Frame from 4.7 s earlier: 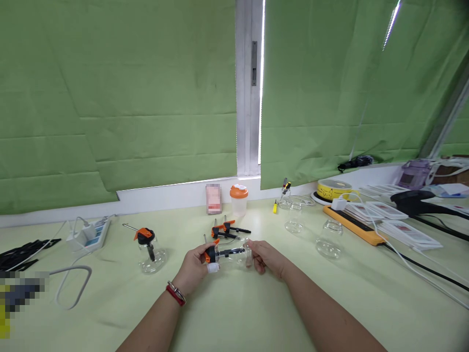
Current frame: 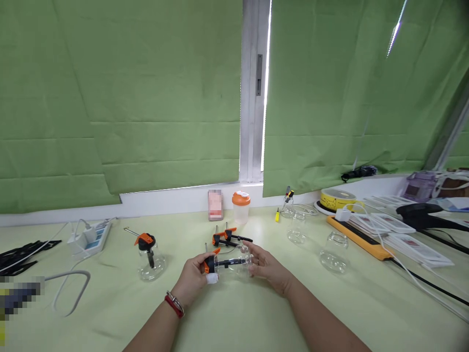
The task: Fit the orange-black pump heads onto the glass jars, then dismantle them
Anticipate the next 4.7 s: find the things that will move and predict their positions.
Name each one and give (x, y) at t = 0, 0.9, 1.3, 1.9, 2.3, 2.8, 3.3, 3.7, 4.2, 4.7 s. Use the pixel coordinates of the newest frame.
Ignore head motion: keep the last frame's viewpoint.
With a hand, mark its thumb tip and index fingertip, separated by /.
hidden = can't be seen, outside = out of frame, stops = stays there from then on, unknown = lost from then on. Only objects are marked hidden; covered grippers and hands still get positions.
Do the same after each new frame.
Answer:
orange-black pump head: (212, 264) (212, 264) (212, 264) (213, 264) (213, 265) (213, 266) (213, 265) (212, 258) (202, 254) (189, 252)
clear glass jar: (236, 262) (236, 263) (237, 263) (238, 264) (237, 264) (238, 265) (237, 265) (235, 264) (221, 265) (195, 270)
left hand: (220, 277)/(219, 256) (220, 279)/(220, 256) (220, 278)/(219, 256) (219, 279)/(220, 256) (219, 279)/(221, 256) (220, 279)/(222, 256) (220, 279)/(221, 257) (220, 270)/(217, 246) (214, 260)/(198, 235) (201, 252)/(184, 238)
right hand: (249, 267)/(244, 242) (248, 254)/(242, 247) (248, 252)/(241, 250) (248, 250)/(243, 257) (248, 249)/(244, 258) (248, 249)/(244, 257) (248, 249)/(244, 258) (248, 251)/(240, 257) (237, 276)/(232, 263) (237, 278)/(232, 268)

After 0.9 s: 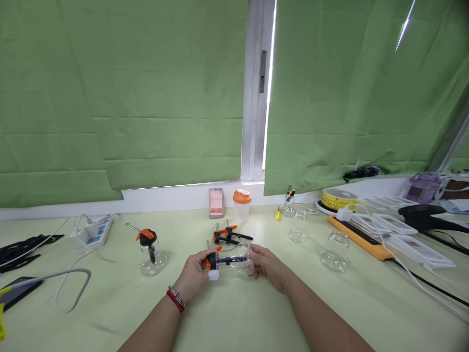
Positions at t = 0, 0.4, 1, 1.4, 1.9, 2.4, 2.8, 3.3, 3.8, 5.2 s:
orange-black pump head: (213, 261) (213, 261) (214, 261) (214, 262) (214, 262) (213, 262) (213, 255) (203, 251) (190, 249) (175, 228)
clear glass jar: (237, 260) (237, 260) (238, 261) (238, 261) (238, 262) (238, 262) (236, 261) (221, 262) (196, 266) (181, 248)
left hand: (221, 275)/(221, 253) (220, 274)/(220, 253) (220, 276)/(221, 253) (220, 275)/(222, 253) (220, 275)/(222, 253) (220, 275)/(222, 254) (221, 267)/(217, 243) (214, 257)/(199, 232) (202, 249)/(185, 235) (186, 251)/(170, 229)
right hand: (249, 251)/(242, 244) (248, 249)/(242, 247) (249, 248)/(244, 254) (249, 247)/(245, 256) (249, 247)/(245, 255) (249, 246)/(244, 255) (249, 248)/(241, 254) (237, 273)/(232, 260) (238, 275)/(233, 265) (239, 277)/(233, 266)

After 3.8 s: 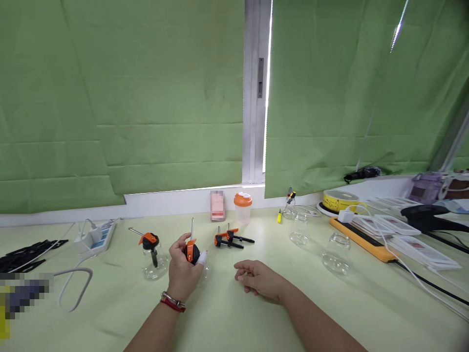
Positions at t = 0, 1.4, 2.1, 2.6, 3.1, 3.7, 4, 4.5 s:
orange-black pump head: (192, 252) (177, 232) stops
clear glass jar: (198, 270) (183, 251) (178, 251) stops
orange-black pump head: (221, 241) (221, 241) (221, 241) (221, 241) (218, 242) (214, 263) (215, 274) (216, 275)
left hand: (203, 252)/(187, 238) (187, 255)/(172, 233) (222, 279)/(222, 260) (222, 276)/(217, 255) (217, 272)/(214, 252) (216, 269)/(215, 249) (218, 268)/(221, 269) (220, 268)/(218, 276)
right hand: (239, 278)/(234, 269) (240, 280)/(234, 269) (243, 265)/(240, 258) (239, 260)/(235, 250) (238, 255)/(234, 248) (241, 268)/(233, 266) (244, 272)/(237, 276) (276, 235)/(271, 230)

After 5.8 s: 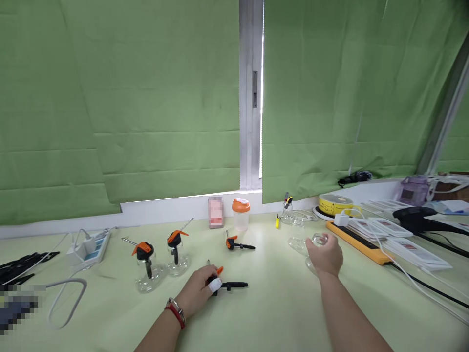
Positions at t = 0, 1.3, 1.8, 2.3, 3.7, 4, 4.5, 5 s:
orange-black pump head: (216, 283) (215, 281) (213, 283) (208, 282) (206, 269) (206, 270) (206, 271) (210, 273)
clear glass jar: (317, 254) (260, 262) (251, 272) hidden (259, 264) (259, 264) (257, 265) (250, 270)
left hand: (220, 278)/(219, 285) (222, 283)/(218, 286) (220, 282)/(215, 285) (213, 297)/(215, 269) (210, 279)/(212, 262) (209, 278)/(211, 262) (211, 280)/(213, 262) (213, 283)/(216, 264)
right hand: (309, 237)/(322, 234) (257, 275)/(256, 257) (254, 295)/(245, 267) unknown

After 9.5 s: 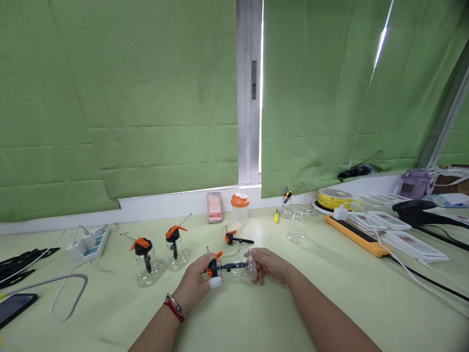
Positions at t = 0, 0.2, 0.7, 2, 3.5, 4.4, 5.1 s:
right hand: (251, 250)/(245, 257) (251, 247)/(247, 262) (251, 258)/(245, 247) (251, 247)/(244, 249) (251, 246)/(242, 248) (251, 251)/(245, 257) (251, 248)/(244, 250)

